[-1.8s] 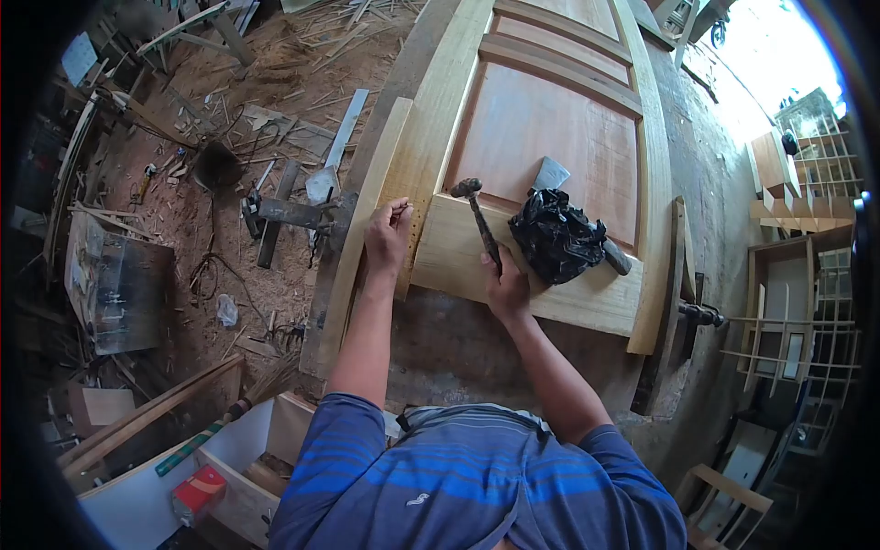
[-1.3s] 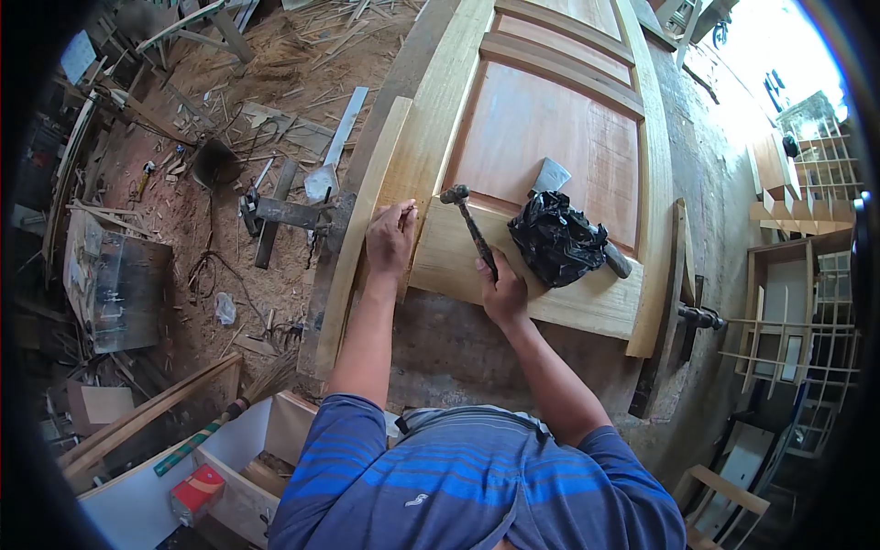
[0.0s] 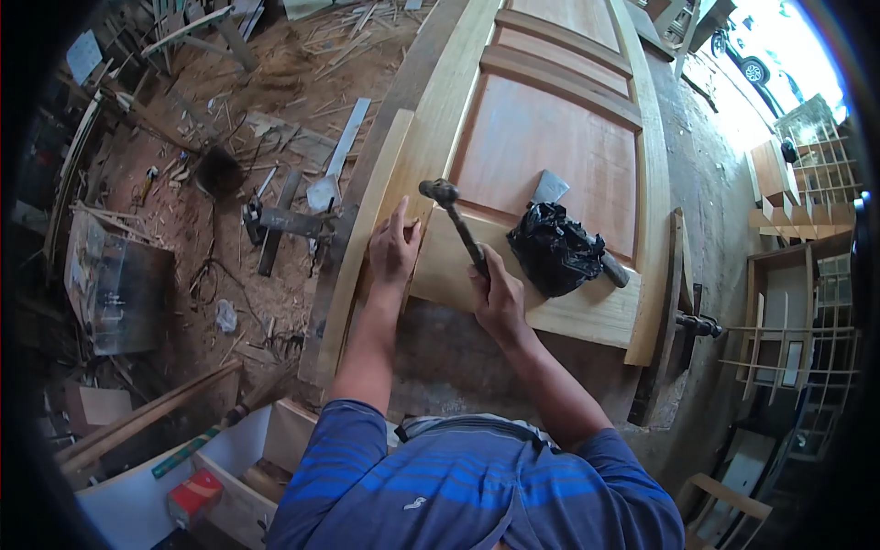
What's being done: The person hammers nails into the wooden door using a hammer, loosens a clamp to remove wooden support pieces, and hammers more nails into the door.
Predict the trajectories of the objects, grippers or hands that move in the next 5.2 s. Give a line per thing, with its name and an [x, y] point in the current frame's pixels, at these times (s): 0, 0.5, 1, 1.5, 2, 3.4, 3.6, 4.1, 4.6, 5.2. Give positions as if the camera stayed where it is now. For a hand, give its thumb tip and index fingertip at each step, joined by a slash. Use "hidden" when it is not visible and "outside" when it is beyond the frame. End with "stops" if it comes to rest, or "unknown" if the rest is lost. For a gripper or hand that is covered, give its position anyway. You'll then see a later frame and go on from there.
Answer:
ball-peen hammer: [458, 224] [450, 236] [497, 296] [549, 392] [603, 407] [676, 393] stops
metal bar clamp: [697, 324] [697, 324] [697, 324] [697, 324] [697, 324] [697, 324] [681, 322] [651, 313] [718, 334] [698, 326]
weathered wooden plank: [667, 313] [667, 313] [667, 313] [667, 313] [667, 313] [670, 288] [664, 290] [667, 288] [668, 284] [656, 307]
left hand: [416, 228]/[402, 198] [415, 226]/[406, 198] [425, 235]/[426, 216] [434, 314]/[430, 307] [540, 396]/[534, 395] [676, 335]/[662, 322] [670, 334]/[663, 321] [674, 335]/[669, 323] [674, 336]/[669, 321] [715, 314]/[702, 318]
right hand: [467, 271]/[475, 247] [466, 270]/[473, 254] [506, 330]/[514, 313] [554, 408]/[565, 396] [612, 430]/[613, 417] [706, 379]/[704, 374] [728, 317]/[724, 317] [710, 297]/[704, 297] [767, 323]/[755, 334] [769, 318]/[758, 333]

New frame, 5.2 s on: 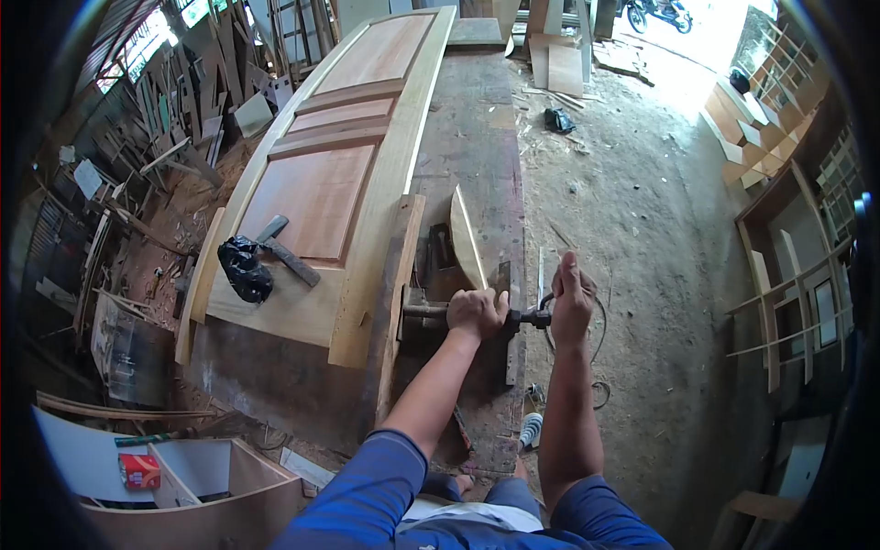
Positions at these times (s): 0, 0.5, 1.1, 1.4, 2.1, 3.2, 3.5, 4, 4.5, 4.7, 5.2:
metal bar clamp: [481, 315] [483, 314] [478, 325] [477, 329] [483, 319] [477, 312] [463, 312] [479, 317] [480, 321] [469, 333] [468, 333]
left hand: [506, 290]/[490, 303] [506, 300]/[489, 307] [501, 292]/[486, 304] [497, 294]/[487, 302] [496, 296]/[486, 304] [494, 293]/[484, 302] [471, 299]/[467, 287] [389, 386]/[358, 365] [376, 400]/[353, 380] [372, 406]/[349, 386] [354, 427]/[338, 395]
right hand: [572, 250]/[562, 289] [532, 362]/[538, 359] [557, 366]/[534, 367] [563, 317]/[534, 323] [572, 325]/[542, 378] [555, 311]/[554, 324] [487, 320]/[494, 296] [434, 331]/[437, 300] [432, 334]/[430, 302] [403, 350]/[414, 319] [342, 393]/[362, 377]

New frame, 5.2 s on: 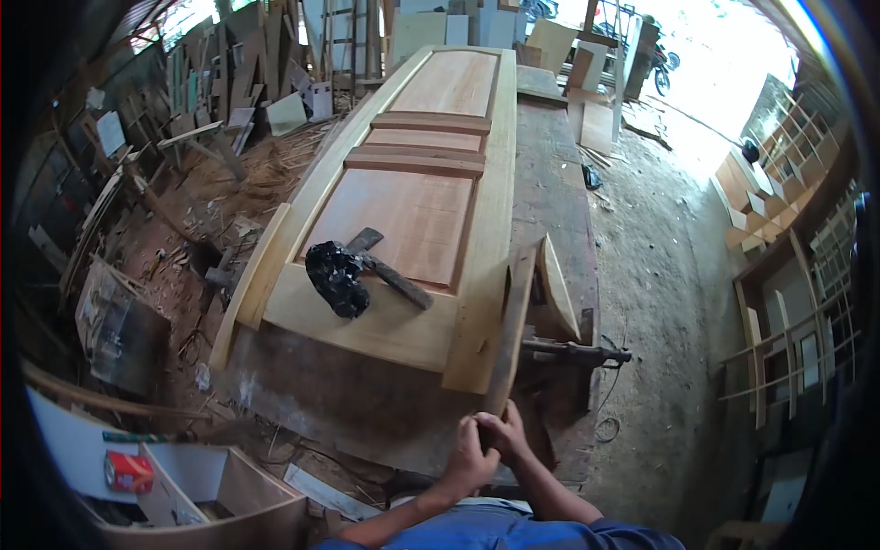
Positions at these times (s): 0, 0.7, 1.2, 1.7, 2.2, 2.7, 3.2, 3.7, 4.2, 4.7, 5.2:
paneled wooden door: [407, 190] [395, 187] [393, 188] [382, 215] [382, 218] [381, 218] [399, 213] [399, 213] [399, 213] [399, 213] [402, 455]
weathered wooden plank: [512, 330] [555, 302] [560, 323] stops
small wooden peg nail: hidden hidden hidden hidden hidden hidden [472, 382] [469, 360] [469, 360] [469, 360] hidden
left hand: [498, 444]/[482, 415] [301, 311]/[313, 317] [303, 315]/[313, 320] [283, 371]/[296, 370] [259, 365]/[274, 358] [238, 360]/[258, 354] [313, 396]/[292, 389] [382, 453]/[371, 441] outside [397, 428]/[394, 400] [383, 416]/[387, 407]
right hand: [479, 414]/[487, 399] [513, 347]/[543, 335] [470, 376]/[490, 392] [454, 445]/[464, 446] [464, 415]/[475, 416] [473, 420]/[486, 420] [461, 387]/[465, 388] outside/[451, 546] outside [451, 461]/[452, 444] [469, 451]/[450, 448]

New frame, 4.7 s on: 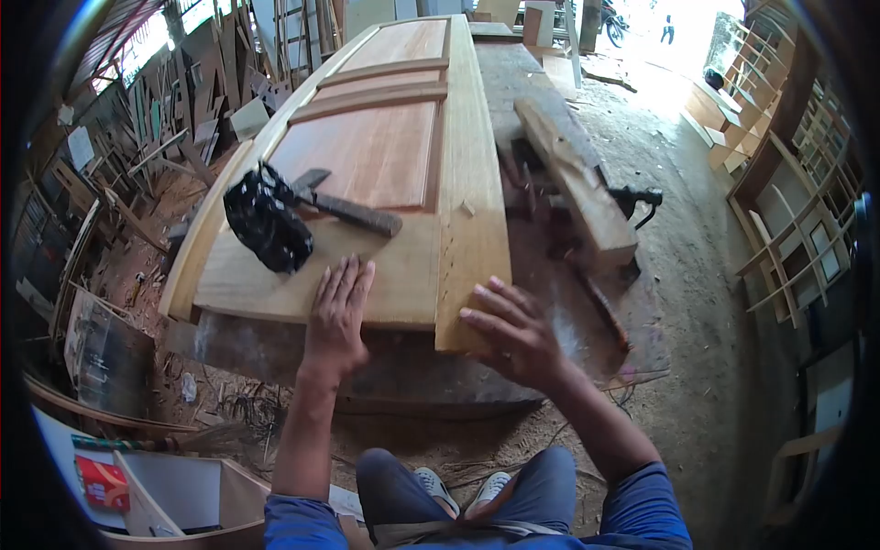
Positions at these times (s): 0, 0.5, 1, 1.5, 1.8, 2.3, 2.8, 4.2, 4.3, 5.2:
ball-peen hammer: [595, 297] [595, 297] [595, 297] [595, 297] [595, 297] [595, 297] [595, 297] [505, 434] [485, 431] [463, 413]
black plastic bag: [268, 219] [268, 219] [268, 219] [297, 194] [284, 224] [235, 220] [239, 281] stops
hatchet with wooden handle: [340, 206] [340, 206] [349, 199] [358, 192] [359, 196] [273, 205] [288, 262] [275, 253] stops
paneled wooden door: [364, 148] [390, 145] [404, 150] [389, 150] [395, 147] [374, 142] [357, 150] stops
left hand: [382, 318]/[370, 262] [362, 313]/[361, 282] [374, 322]/[362, 289] [323, 222]/[295, 181] [392, 248]/[365, 203] [272, 251]/[268, 238] [281, 320]/[258, 295] [355, 392]/[353, 373] stops
right hand: [474, 354]/[470, 310] [500, 336]/[469, 324] [496, 338]/[483, 329] [494, 343]/[486, 338] [495, 342]/[489, 329] [440, 339]/[439, 323] [435, 419]/[430, 409] [482, 446]/[490, 435] [466, 444]/[472, 436] [426, 418]/[429, 401]

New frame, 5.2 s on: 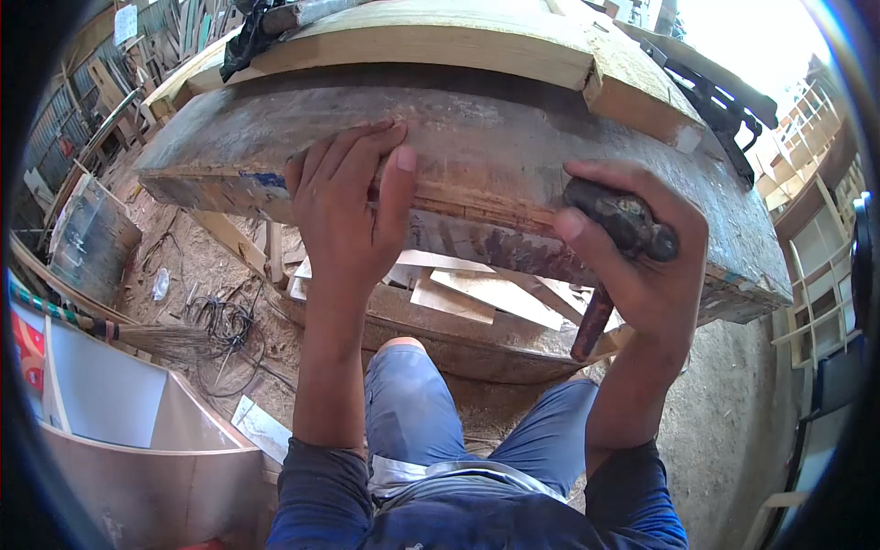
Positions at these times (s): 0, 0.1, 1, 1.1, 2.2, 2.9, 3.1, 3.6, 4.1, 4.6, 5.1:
ball-peen hammer: [616, 247] [615, 240] [750, 221] [705, 212] [689, 204] outside outside outside outside [664, 2] [654, 33]
black plastic bag: [252, 30] [252, 30] [252, 30] [252, 30] outside outside outside outside outside [282, 20] outside
left hand: [401, 148]/[401, 130] [401, 150]/[401, 130] [383, 185]/[372, 176] [360, 151]/[357, 157] outside outside outside outside [311, 21]/[308, 31] [297, 27]/[302, 37] outside
right hand: [565, 217]/[578, 173] [563, 217]/[580, 173] [716, 89]/[701, 115] [650, 120]/[659, 147] [641, 95]/[645, 147] outside outside outside outside outside [592, 9]/[594, 7]

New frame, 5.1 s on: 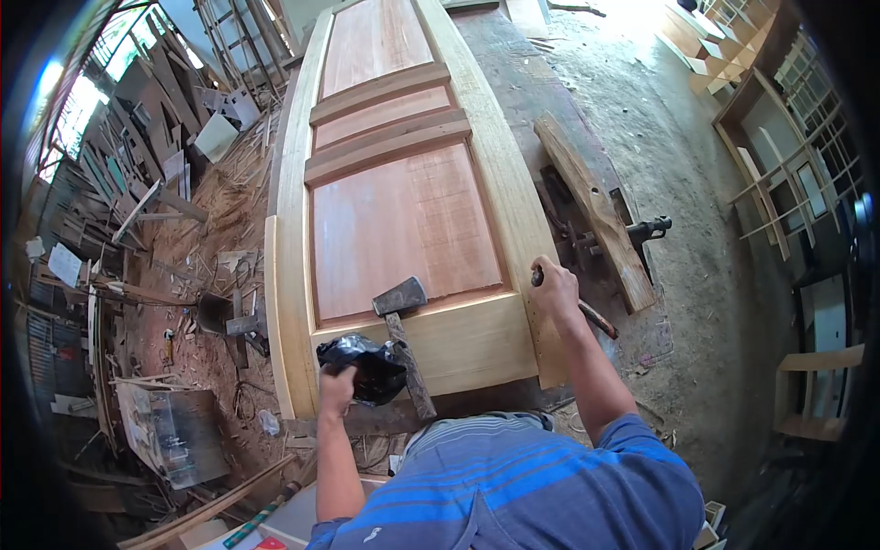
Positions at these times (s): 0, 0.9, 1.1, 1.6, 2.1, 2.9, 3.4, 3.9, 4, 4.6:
ball-peen hammer: [573, 300] [524, 376] [483, 384] [396, 367] [359, 350] [222, 366] [219, 328] [202, 277] [220, 269] [279, 226]
left hand: [346, 365]/[350, 362] [314, 385]/[326, 398] [301, 383]/[315, 390] [274, 434]/[286, 434] [232, 426]/[240, 429] [191, 385]/[196, 378] [193, 334]/[197, 332] [174, 283]/[181, 281] [176, 274]/[183, 272] [222, 176]/[230, 177]
right hand: [534, 280]/[535, 267] [505, 350]/[506, 327] [477, 361]/[475, 328] [376, 386]/[383, 349] [352, 352]/[353, 327] [217, 365]/[216, 350] [217, 325]/[220, 314] [202, 265]/[205, 258] [220, 253]/[225, 246] [286, 200]/[295, 188]

